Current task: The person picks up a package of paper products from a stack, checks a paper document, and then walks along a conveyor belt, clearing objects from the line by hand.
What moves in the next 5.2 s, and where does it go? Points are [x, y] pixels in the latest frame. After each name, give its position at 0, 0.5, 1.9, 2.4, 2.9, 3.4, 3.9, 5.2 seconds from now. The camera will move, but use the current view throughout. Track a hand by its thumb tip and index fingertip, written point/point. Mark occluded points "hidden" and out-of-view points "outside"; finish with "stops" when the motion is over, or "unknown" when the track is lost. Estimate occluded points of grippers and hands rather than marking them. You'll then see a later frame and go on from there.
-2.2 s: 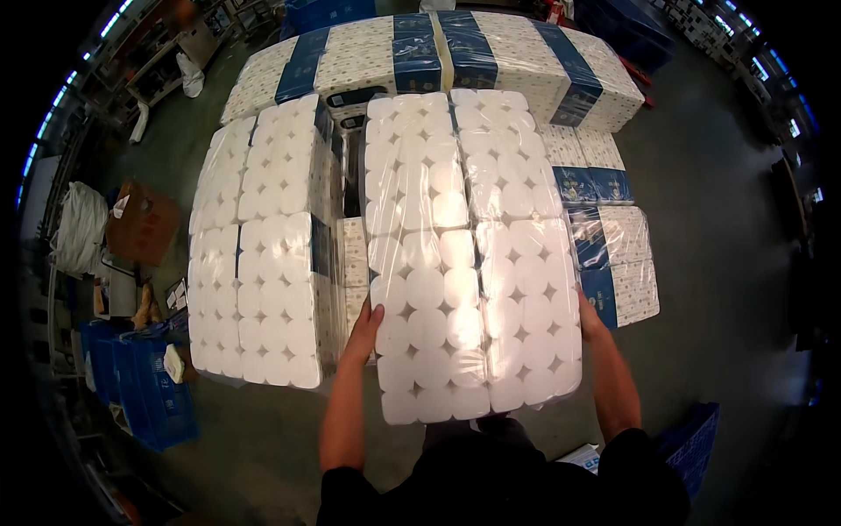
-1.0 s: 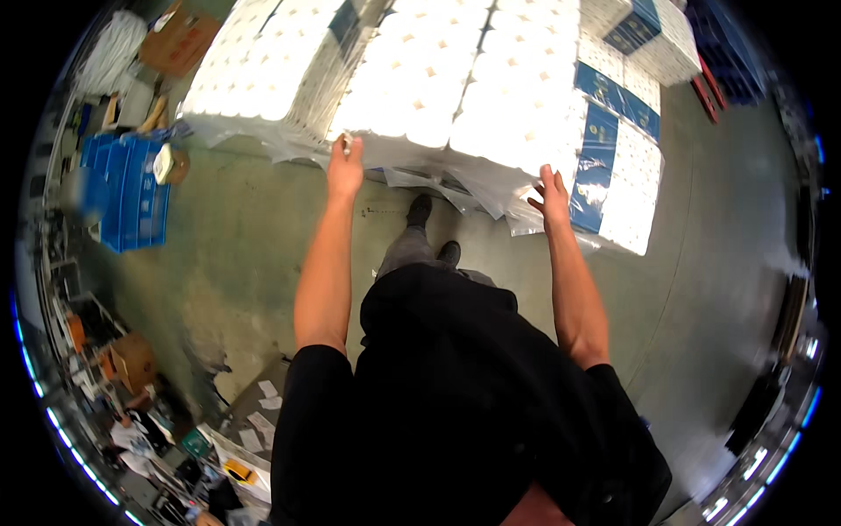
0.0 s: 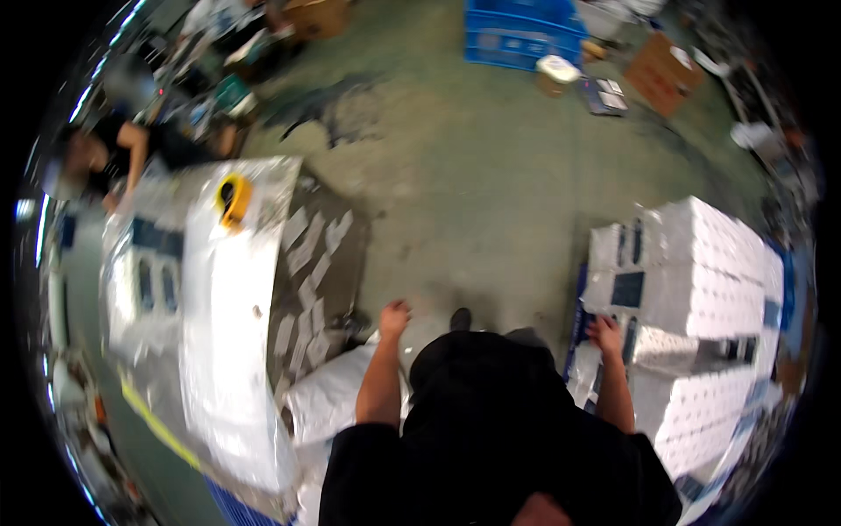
label backing strip: [557, 66] [557, 66] [557, 66] [554, 62] [577, 52] [611, 56] [633, 103] [674, 308]
left hand: [403, 311]/[402, 307] [393, 318]/[394, 318] [544, 73]/[532, 70] [536, 68]/[534, 68] [554, 57]/[553, 60] [590, 60]/[589, 68] [615, 110]/[606, 112] [669, 309]/[663, 313]
right hand: [594, 316]/[592, 315] [550, 275]/[548, 277] [557, 81]/[552, 87] [557, 75]/[552, 81] [569, 69]/[565, 75] [605, 73]/[605, 78] [623, 125]/[621, 133] [620, 276]/[637, 294]

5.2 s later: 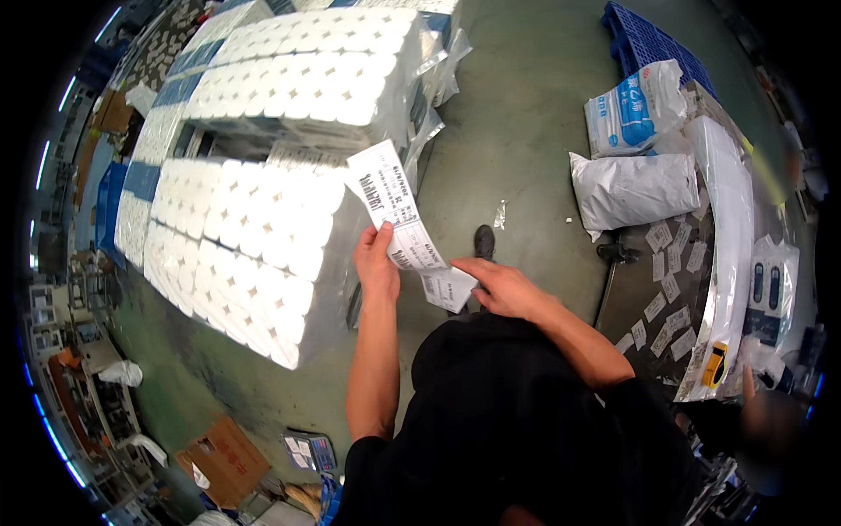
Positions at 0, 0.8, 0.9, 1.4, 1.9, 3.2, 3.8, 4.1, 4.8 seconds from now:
label backing strip: [405, 230] [489, 237] [485, 241] [452, 266] [465, 267] [419, 267] [398, 305] [412, 311] [408, 284]
white barcode label: hidden hidden hidden hidden hidden [433, 242] [500, 184] [430, 164] hidden
left hand: [386, 226]/[389, 223] [506, 235]/[500, 227] [498, 241]/[494, 234] [461, 263]/[466, 256] [469, 264]/[478, 258] [423, 274]/[428, 262] [397, 307]/[396, 305] [417, 309]/[413, 310] [411, 295]/[406, 289]
right hand: [481, 290]/[459, 262] [507, 228]/[504, 225] [504, 234]/[500, 229] [473, 257]/[467, 249] [493, 262]/[485, 253] [447, 255]/[442, 261] [505, 190]/[505, 191] [428, 183]/[429, 173] [424, 248]/[424, 252]

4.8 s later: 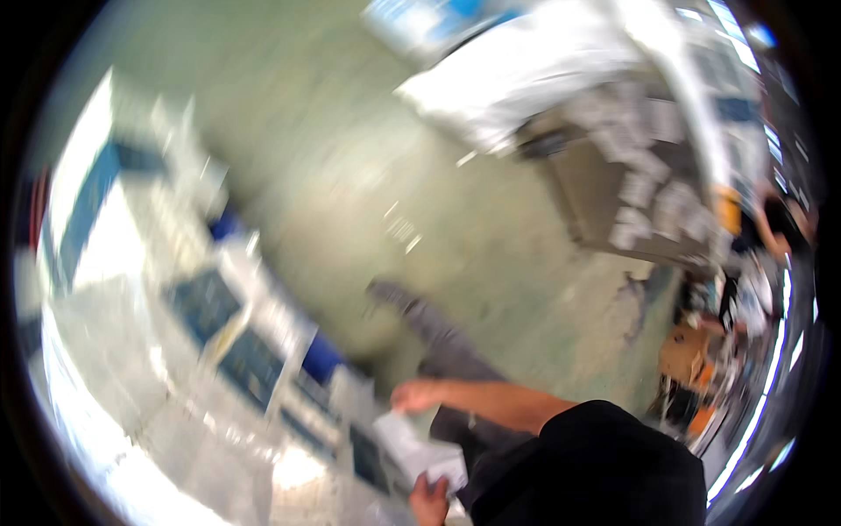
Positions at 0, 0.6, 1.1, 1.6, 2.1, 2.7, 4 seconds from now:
label backing strip: [423, 456] [553, 492] [642, 437] [702, 373] [722, 329] [712, 286] [740, 295]
left hand: [445, 479]/[432, 471] [547, 493]/[539, 476] [651, 442]/[652, 432] [696, 386]/[687, 387] [723, 331]/[718, 328] [718, 284]/[709, 284] [739, 295]/[735, 295]
right hand: [393, 413]/[395, 405] [559, 494]/[554, 480] [645, 430]/[637, 419] [705, 389]/[706, 374] [725, 333]/[725, 321] [744, 368]/[744, 373] [745, 300]/[743, 286]

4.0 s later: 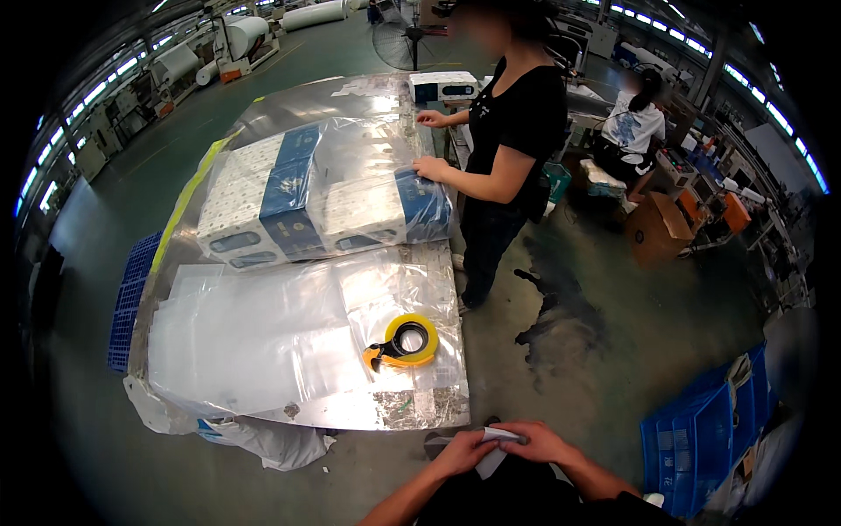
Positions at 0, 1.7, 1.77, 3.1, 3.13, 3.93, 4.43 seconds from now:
label backing strip: [495, 447] outside outside hidden hidden outside outside
left hand: [497, 444]/[501, 437] outside outside unknown
right hand: [504, 448]/[496, 425] outside outside unknown

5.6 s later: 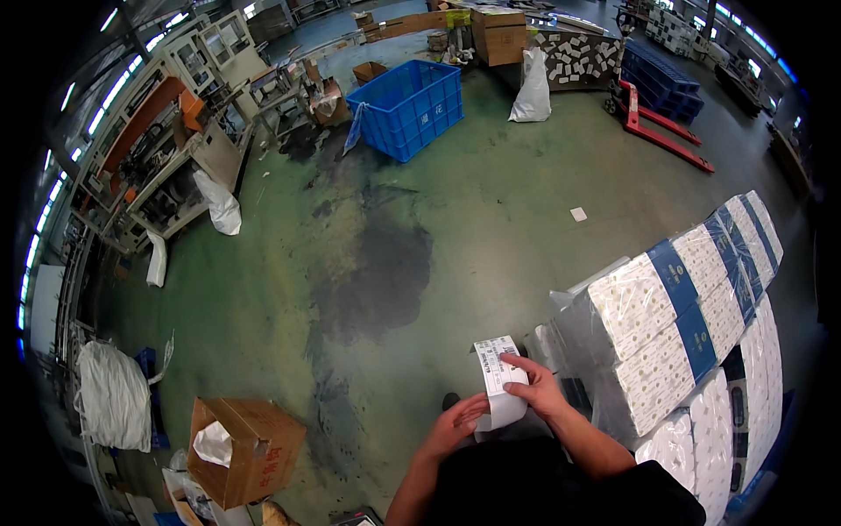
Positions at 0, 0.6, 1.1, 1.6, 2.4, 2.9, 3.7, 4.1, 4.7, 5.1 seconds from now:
label backing strip: [501, 384] [479, 219] [546, 169] [573, 170] [579, 191] [579, 195] [662, 142] [699, 150] [735, 161] [746, 168]
white barcode label: hidden hidden hidden [600, 174] [666, 197] [627, 273] hidden hidden hidden hidden
white barcode label: hidden hidden hidden hidden hidden [576, 198] [669, 137] [703, 145] [741, 160] [751, 171]
left hand: [482, 424]/[487, 403] [483, 227]/[484, 227] [543, 176]/[544, 180] [562, 161]/[567, 168] [578, 185]/[577, 190] [579, 186]/[578, 191] [649, 138]/[649, 146] [695, 151]/[695, 154] [731, 160]/[731, 163] [744, 167]/[744, 171]
right hand: [506, 391]/[502, 361] [492, 224]/[481, 210] [559, 175]/[559, 168] [612, 187]/[608, 189] [662, 204]/[665, 203] [589, 256]/[587, 267] [666, 141]/[670, 141] [703, 151]/[702, 150] [738, 164]/[740, 165] [751, 175]/[750, 176]

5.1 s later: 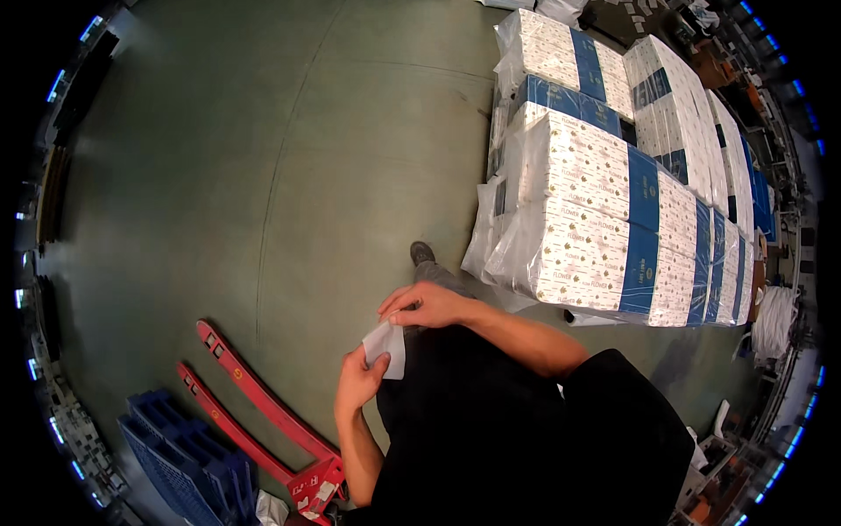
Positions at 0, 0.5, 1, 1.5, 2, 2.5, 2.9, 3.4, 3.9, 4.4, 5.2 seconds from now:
label backing strip: [385, 347] [366, 261] [375, 200] [367, 202] [364, 208] [371, 204] [372, 179] [393, 100] [619, 97] [656, 121] hidden
white barcode label: [384, 329] [492, 111] [471, 71] [509, 137] [509, 137] [509, 137] [509, 137] hidden hidden hidden hidden
left hand: [386, 356]/[384, 343] [368, 283]/[366, 274] [377, 216]/[375, 217] [363, 212]/[364, 216] [363, 216]/[363, 222] [367, 209]/[366, 217] [367, 191]/[361, 192] [367, 128]/[371, 126] [348, 108]/[350, 107] [444, 61]/[446, 65] [417, 74]/[421, 82]
right hand: [398, 320]/[387, 316] [516, 111]/[511, 112] [472, 85]/[471, 78] [503, 164]/[505, 170] [511, 131]/[511, 127] [504, 156]/[505, 157] [445, 121]/[446, 120] [387, 115]/[381, 107] [633, 122]/[635, 117] [617, 149]/[622, 149] unknown

